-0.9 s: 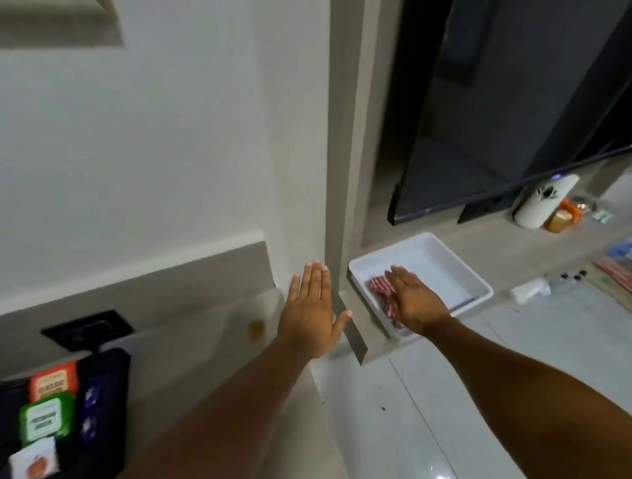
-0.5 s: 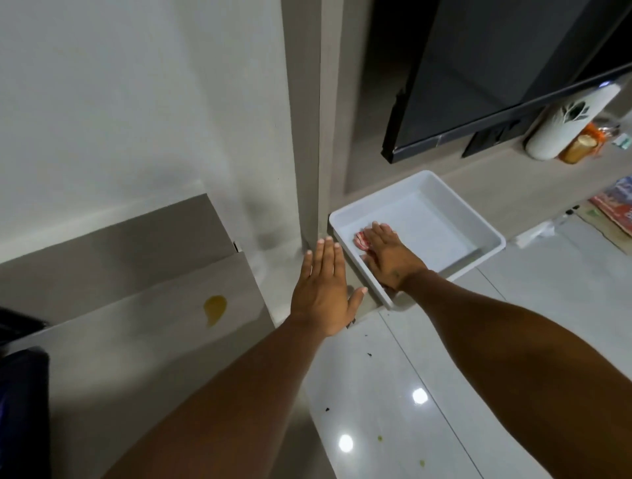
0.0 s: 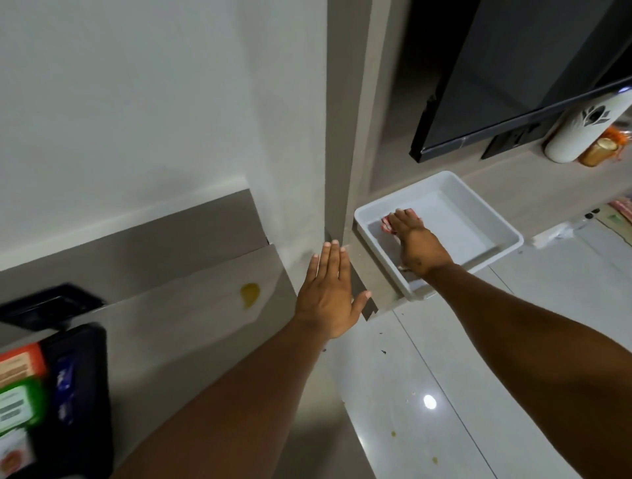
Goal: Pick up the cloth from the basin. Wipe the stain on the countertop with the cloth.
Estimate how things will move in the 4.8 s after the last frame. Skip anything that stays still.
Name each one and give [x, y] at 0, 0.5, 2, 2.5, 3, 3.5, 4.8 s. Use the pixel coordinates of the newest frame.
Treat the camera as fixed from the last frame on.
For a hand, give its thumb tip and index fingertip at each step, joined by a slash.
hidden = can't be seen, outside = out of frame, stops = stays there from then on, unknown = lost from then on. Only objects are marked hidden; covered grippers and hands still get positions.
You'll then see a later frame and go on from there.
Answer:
red and white checked cloth: [398, 232] [299, 402] [266, 321] [254, 304] [218, 339] [158, 382] [263, 459]
left hand: [367, 288]/[341, 246] [279, 429]/[238, 368] outside/[161, 478] stops
right hand: [398, 258]/[392, 213] [313, 412]/[295, 372] [262, 336]/[265, 306] [249, 321]/[250, 292] [216, 354]/[208, 329] [167, 393]/[143, 378] outside/[251, 454]

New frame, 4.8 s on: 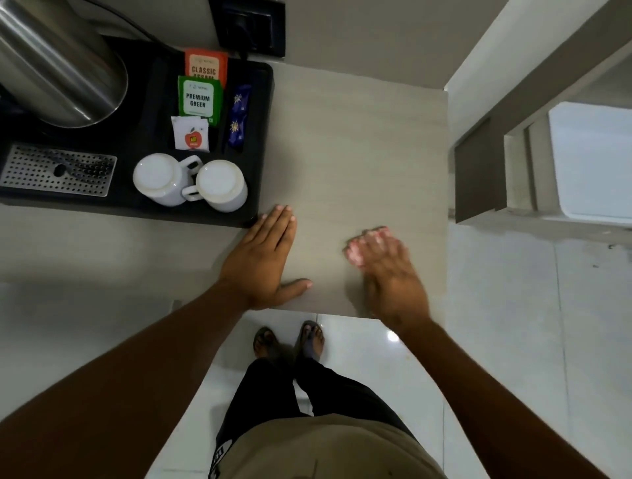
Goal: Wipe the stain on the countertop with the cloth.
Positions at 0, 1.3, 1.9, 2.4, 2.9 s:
red and white checked cloth: [369, 251] [312, 113] [329, 181] [394, 240] [440, 248]
right hand: [372, 273]/[362, 242] [309, 130]/[291, 113] [327, 202]/[320, 172] [383, 251]/[382, 226] [425, 265]/[433, 230]

